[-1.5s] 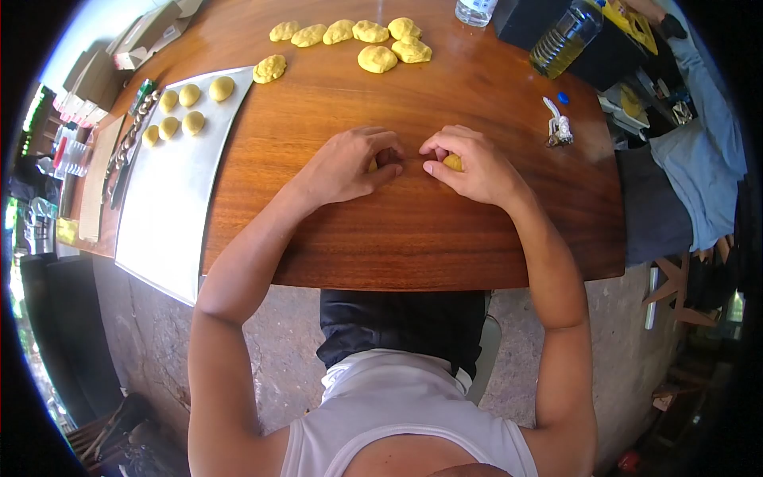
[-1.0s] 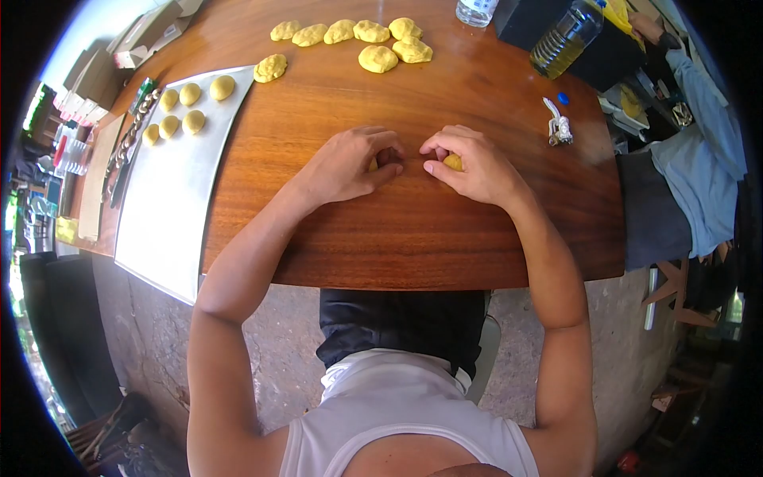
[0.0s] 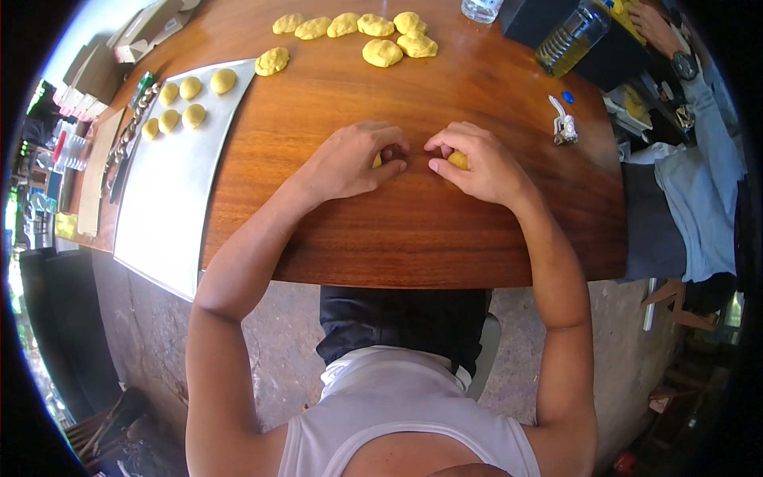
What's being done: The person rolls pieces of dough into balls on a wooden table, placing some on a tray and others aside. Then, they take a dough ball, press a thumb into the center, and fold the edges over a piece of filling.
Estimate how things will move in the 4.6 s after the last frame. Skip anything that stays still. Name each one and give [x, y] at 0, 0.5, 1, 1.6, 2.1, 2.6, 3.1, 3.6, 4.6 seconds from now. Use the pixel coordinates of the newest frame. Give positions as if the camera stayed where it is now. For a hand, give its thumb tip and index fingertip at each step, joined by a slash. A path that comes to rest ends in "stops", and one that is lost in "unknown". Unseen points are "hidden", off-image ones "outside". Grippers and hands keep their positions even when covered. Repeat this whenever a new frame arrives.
yellow dough ball: [376, 161] [375, 160] [375, 161] [376, 163] [375, 164] [372, 154] [382, 166] [386, 147] hidden
left hand: [399, 165]/[399, 152] [400, 164]/[400, 152] [399, 164]/[399, 153] [399, 167]/[400, 153] [394, 168]/[402, 151] [386, 165]/[399, 151] [395, 179]/[408, 158] [395, 160]/[402, 136] unknown

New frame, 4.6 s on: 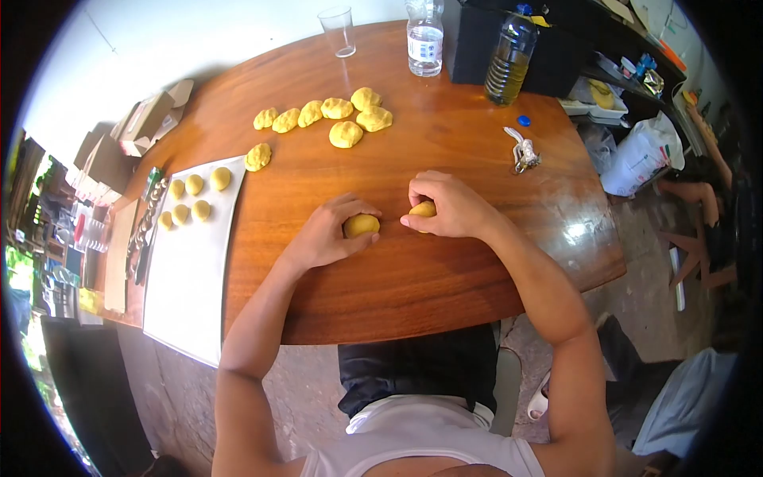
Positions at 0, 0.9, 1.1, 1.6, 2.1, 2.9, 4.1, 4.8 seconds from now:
yellow dough ball: hidden [364, 228] [362, 228] [365, 227] [361, 224] [356, 215] [364, 225] [360, 221]
right hand: [406, 220]/[424, 206] [407, 221]/[417, 210] [412, 224]/[412, 210] [411, 230]/[399, 209] [410, 216]/[410, 198] [408, 209]/[406, 189] [417, 218]/[411, 197] [413, 204]/[411, 176]

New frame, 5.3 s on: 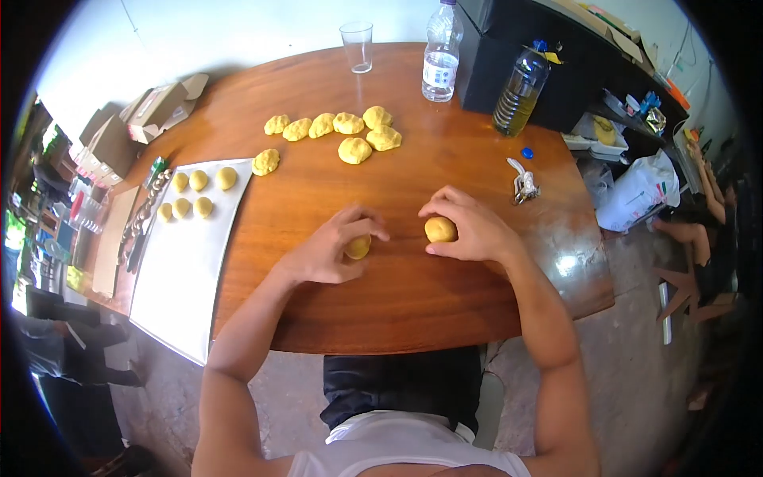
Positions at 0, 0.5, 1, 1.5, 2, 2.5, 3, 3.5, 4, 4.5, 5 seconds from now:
yellow dough ball: [358, 246] [359, 242] [370, 242] [357, 247] [346, 252] [332, 269] [341, 233] [333, 231] [326, 233] [323, 230] [329, 229]
yellow dough ball: [440, 230] [443, 232] [423, 230] [408, 224] [452, 243] [448, 265] [417, 203] hidden hidden hidden hidden
left hand: [376, 253]/[380, 238] [370, 257]/[371, 238] [386, 253]/[388, 230] [391, 240]/[396, 217] [360, 261]/[356, 232] [345, 277]/[342, 250] [357, 233]/[353, 214] [350, 228]/[347, 211] [344, 227]/[343, 212] [337, 226]/[341, 211] [342, 225]/[347, 210]
right hand: [429, 238]/[427, 214] [432, 240]/[429, 224] [416, 237]/[417, 221] [396, 225]/[392, 210] [445, 246]/[436, 222] [445, 273]/[435, 253] [396, 208]/[398, 198] [394, 208]/[395, 201] [395, 207]/[396, 204] [395, 202]/[394, 204] [399, 196]/[398, 200]

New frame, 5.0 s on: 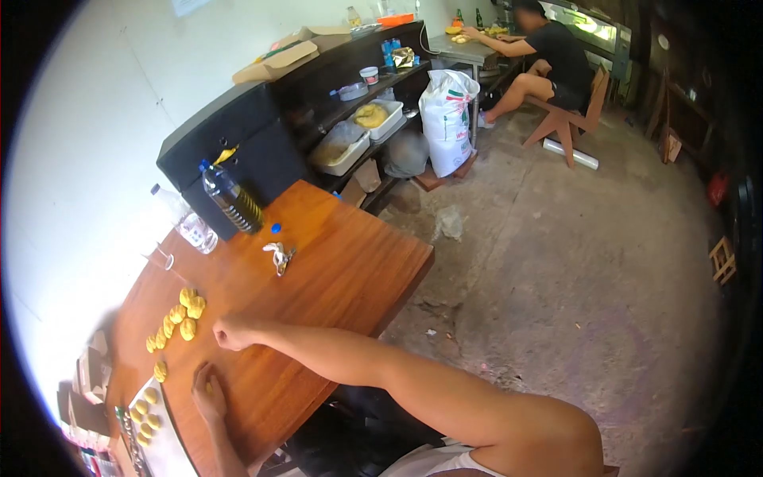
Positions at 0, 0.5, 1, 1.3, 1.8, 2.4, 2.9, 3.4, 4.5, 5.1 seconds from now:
yellow dough ball: [209, 386] [227, 416] [236, 423] [222, 396] [220, 388] [222, 383] hidden hidden [225, 382] [227, 382]
left hand: [212, 379]/[208, 368] [229, 412]/[218, 395] [242, 420]/[228, 402] [227, 389]/[214, 374] [227, 379]/[216, 369] [228, 377]/[217, 363] [237, 375]/[224, 361] [239, 374]/[225, 357] [229, 377]/[224, 373] [242, 375]/[234, 362]
right hand: [220, 338]/[223, 340] [220, 340]/[224, 341] [224, 344]/[226, 343] [227, 354]/[227, 350] [231, 355]/[229, 351] [231, 355]/[231, 351] [225, 341]/[228, 337] stops

